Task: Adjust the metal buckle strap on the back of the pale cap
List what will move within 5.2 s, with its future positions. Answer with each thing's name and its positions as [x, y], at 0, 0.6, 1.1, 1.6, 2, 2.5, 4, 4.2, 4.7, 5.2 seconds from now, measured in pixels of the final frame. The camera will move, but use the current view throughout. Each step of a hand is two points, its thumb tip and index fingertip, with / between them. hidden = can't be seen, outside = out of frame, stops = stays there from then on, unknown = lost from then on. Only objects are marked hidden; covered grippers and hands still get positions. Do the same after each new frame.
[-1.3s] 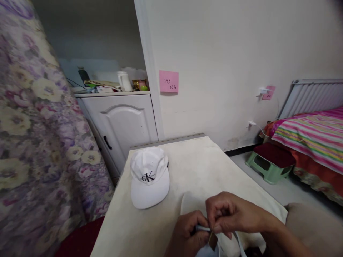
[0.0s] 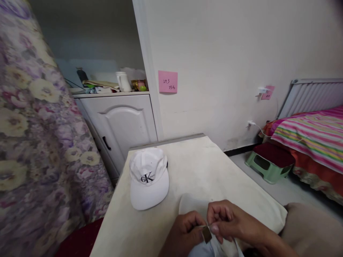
left hand: [211, 229]/[203, 237] [213, 232]/[203, 240] [210, 237]/[201, 244] [195, 215]/[200, 236] [211, 235]/[209, 244] [207, 239]/[199, 245] [202, 226]/[197, 241] [196, 217]/[198, 240] [208, 242]/[203, 243] [202, 251]/[205, 235]
right hand: [208, 231]/[211, 230] [211, 235]/[213, 235] [210, 237]/[212, 239] [212, 225]/[215, 228] [213, 227]/[214, 231] [212, 237]/[214, 239] [210, 240]/[216, 240] [213, 237]/[218, 238] [212, 239]/[215, 238] [214, 229]/[219, 232]

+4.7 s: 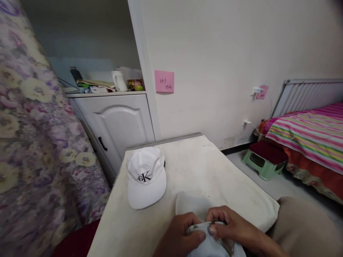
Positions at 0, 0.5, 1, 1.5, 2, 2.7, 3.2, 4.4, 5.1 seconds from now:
pale blue baseball cap: [207, 236] [207, 235] [208, 235] [210, 235] [214, 234] stops
left hand: [204, 237]/[199, 238] [198, 246]/[202, 230] [199, 236]/[201, 219] [200, 232]/[202, 223] [202, 229]/[207, 222] [206, 232]/[205, 220] [207, 233]/[208, 228] [206, 237]/[209, 229] [203, 231]/[206, 225]
right hand: [208, 233]/[211, 233] [210, 224]/[215, 227] [208, 232]/[206, 223] [207, 217]/[211, 218] [211, 208]/[215, 213] [214, 218]/[215, 222] [215, 219]/[215, 221] [214, 224]/[211, 224] [216, 226]/[208, 220]

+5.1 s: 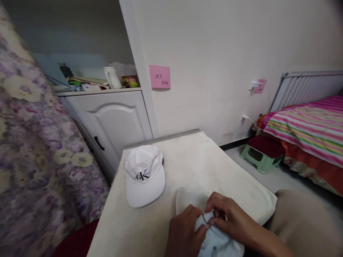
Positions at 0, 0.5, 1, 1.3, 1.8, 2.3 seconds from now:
left hand: [202, 227]/[205, 221] [205, 234]/[208, 227] [211, 242]/[210, 234] [215, 234]/[207, 244] [205, 229]/[203, 238] [206, 225]/[205, 238]
right hand: [214, 222]/[207, 216] [213, 221]/[211, 220] [215, 234]/[219, 231] [215, 237]/[220, 234] [214, 230]/[217, 229] [213, 231]/[215, 229]

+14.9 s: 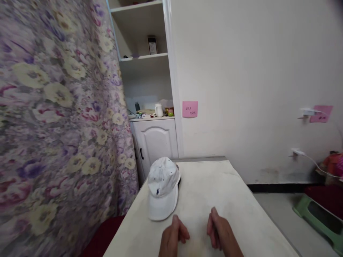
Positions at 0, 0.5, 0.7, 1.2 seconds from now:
left hand: [176, 216]/[189, 242] [171, 199]/[184, 228] [171, 198]/[183, 226] [172, 227]/[171, 230]
right hand: [213, 207]/[208, 234] [215, 192]/[210, 224] [216, 192]/[211, 224] [195, 226]/[198, 240]

